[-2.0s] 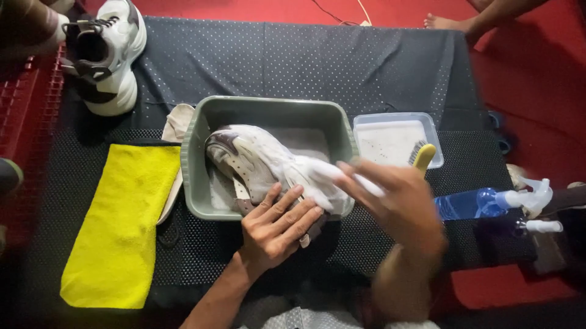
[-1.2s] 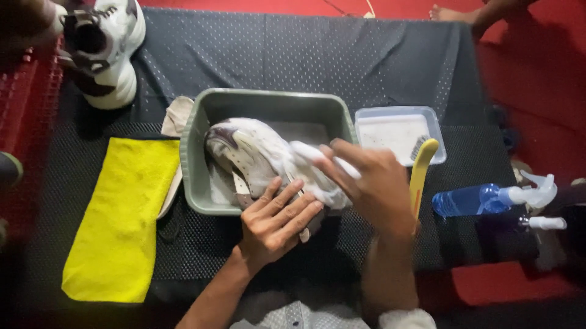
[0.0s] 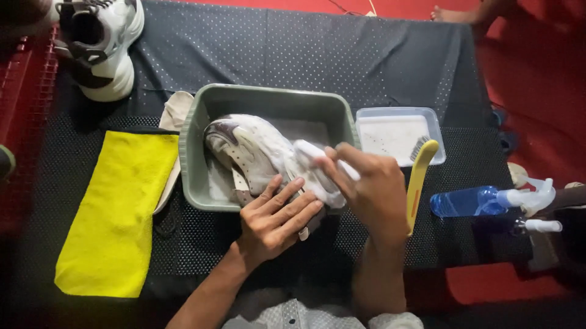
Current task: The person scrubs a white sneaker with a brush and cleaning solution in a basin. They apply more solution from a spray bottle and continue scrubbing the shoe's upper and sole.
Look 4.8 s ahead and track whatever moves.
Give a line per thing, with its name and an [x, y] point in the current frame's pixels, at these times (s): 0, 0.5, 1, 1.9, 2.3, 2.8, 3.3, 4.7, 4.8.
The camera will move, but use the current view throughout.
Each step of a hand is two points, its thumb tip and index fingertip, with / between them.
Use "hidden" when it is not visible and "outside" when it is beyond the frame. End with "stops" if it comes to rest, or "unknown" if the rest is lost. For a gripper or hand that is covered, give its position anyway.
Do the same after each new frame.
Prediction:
white scrub brush: [326, 159] [324, 160] [342, 168] [335, 157] [335, 151] [383, 160] [385, 156] [368, 196] [347, 175]
right hand: [319, 161]/[330, 168] [315, 163]/[325, 170] [332, 166]/[335, 172] [329, 166]/[339, 177] [326, 152]/[336, 153] [378, 160]/[386, 150] [385, 156]/[389, 156] [360, 200]/[362, 185] [342, 176]/[341, 175]

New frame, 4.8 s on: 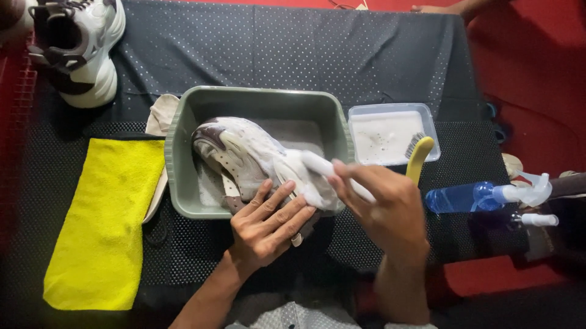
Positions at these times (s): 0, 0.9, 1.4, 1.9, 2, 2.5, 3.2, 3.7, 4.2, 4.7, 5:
white scrub brush: [337, 176] [332, 163] [303, 156] [308, 157] [340, 176] [352, 188] [325, 167] [329, 174] [343, 180] [337, 168] [370, 193]
right hand: [331, 177]/[331, 176] [331, 167]/[333, 173] [298, 160]/[306, 160] [305, 160]/[314, 163] [331, 182]/[333, 171] [347, 193]/[348, 189] [319, 171]/[320, 170] [321, 177]/[325, 182] [337, 183]/[337, 176] [330, 172]/[330, 161] [363, 199]/[360, 189]

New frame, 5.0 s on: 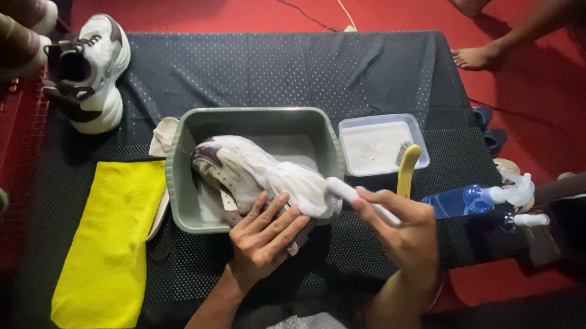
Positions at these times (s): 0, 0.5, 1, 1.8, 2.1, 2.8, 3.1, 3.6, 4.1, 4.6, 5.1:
white scrub brush: [363, 201] [353, 182] [343, 173] [339, 169] [303, 158] [343, 168] [304, 160] [281, 171] [289, 167] [282, 169] [261, 166]
right hand: [356, 206]/[353, 197] [347, 185]/[344, 183] [338, 176]/[336, 179] [337, 171]/[334, 169] [299, 156]/[310, 162] [339, 171]/[338, 170] [302, 163]/[304, 164] [280, 173]/[286, 176] [287, 172]/[292, 169] [280, 176]/[285, 178] [262, 168]/[267, 169]

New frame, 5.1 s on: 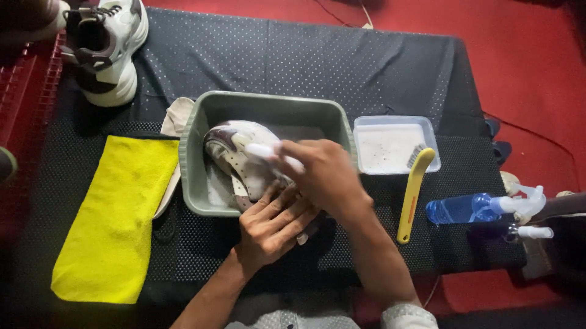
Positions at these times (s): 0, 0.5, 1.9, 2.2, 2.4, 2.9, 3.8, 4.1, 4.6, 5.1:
soapy white and brown sneaker: [258, 168] [261, 168] [266, 168] [268, 166] [267, 169] [269, 169] [268, 168] [269, 169] [271, 168] [278, 154]
white scrub brush: [273, 156] [270, 138] [312, 156] [364, 197] [340, 186] [359, 201] [345, 167] [343, 165] [349, 173] [348, 173]
left hand: [303, 232]/[316, 212] [303, 229]/[315, 211] [300, 231]/[317, 212] [301, 226]/[318, 210] [304, 228]/[319, 211] [304, 230]/[319, 211] [303, 231]/[317, 211] [304, 232]/[318, 212] [303, 229]/[321, 210] [287, 191]/[285, 168]
right hand: [274, 159]/[279, 161] [271, 142]/[276, 141] [310, 162]/[312, 159] [354, 202]/[354, 193] [334, 187]/[332, 186] [346, 199]/[345, 196] [338, 174]/[337, 174] [340, 175]/[339, 178] [343, 173]/[340, 171] [347, 183]/[351, 178]

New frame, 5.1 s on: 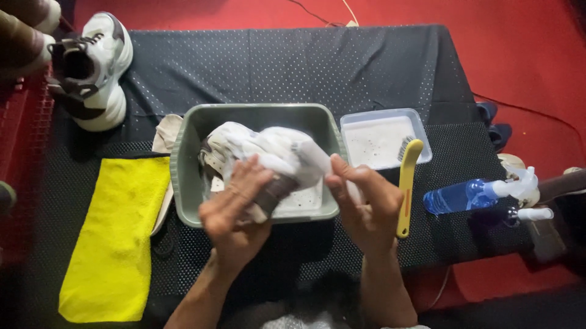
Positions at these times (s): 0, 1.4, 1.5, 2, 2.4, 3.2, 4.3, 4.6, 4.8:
soapy white and brown sneaker: [261, 160] [276, 119] [278, 117] [277, 117] [274, 117] [271, 129] [297, 191] [295, 195] [294, 201]
white scrub brush: [331, 172] [314, 155] [321, 139] [321, 123] [325, 125] [357, 168] [322, 198] [319, 202] [328, 173]
left hand: [273, 195]/[268, 173] [274, 121]/[253, 92] [278, 117]/[258, 91] [276, 108]/[257, 85] [272, 103]/[254, 83] [268, 121]/[261, 90] [288, 146]/[275, 167] stops
right hand: [330, 182]/[335, 176] [318, 169]/[325, 161] [329, 156]/[336, 158] [325, 142]/[348, 142] [329, 142]/[359, 144] [371, 185]/[367, 180] [340, 161]/[338, 151] [336, 169]/[340, 177] [352, 143]/[353, 159]

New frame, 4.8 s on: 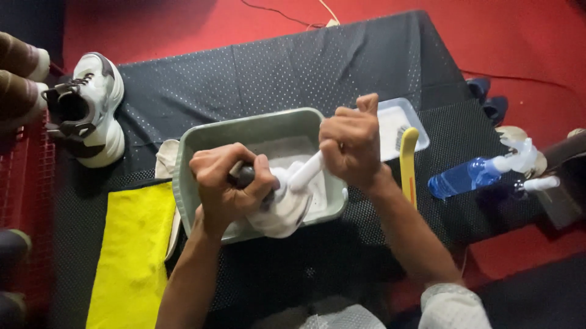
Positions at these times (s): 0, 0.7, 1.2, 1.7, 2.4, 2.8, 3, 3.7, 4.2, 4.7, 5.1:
soapy white and brown sneaker: [277, 201] [273, 201] [273, 201] [272, 195] [263, 196] [267, 194] [266, 196] [266, 198] [262, 202] [254, 184] [223, 213]
white scrub brush: [309, 170] [318, 168] [317, 198] [315, 171] [309, 188] [312, 164] [323, 169] [320, 160] [302, 204] [322, 149] [311, 174]
left hand: [263, 155]/[254, 175] [256, 156]/[250, 175] [255, 158]/[249, 177] [246, 156]/[240, 176] [234, 159]/[231, 174] [237, 157]/[232, 175] [237, 156]/[234, 175] [238, 158]/[233, 178] [234, 160]/[229, 179] [213, 162]/[218, 175] [191, 187]/[208, 193]
right hand: [327, 139]/[331, 153] [326, 135]/[333, 154] [318, 160]/[328, 170] [320, 139]/[329, 154] [316, 154]/[323, 166] [324, 139]/[331, 151] [336, 141]/[335, 144] [333, 134]/[332, 142] [312, 166]/[318, 177] [354, 141]/[339, 152] [333, 149]/[332, 177]

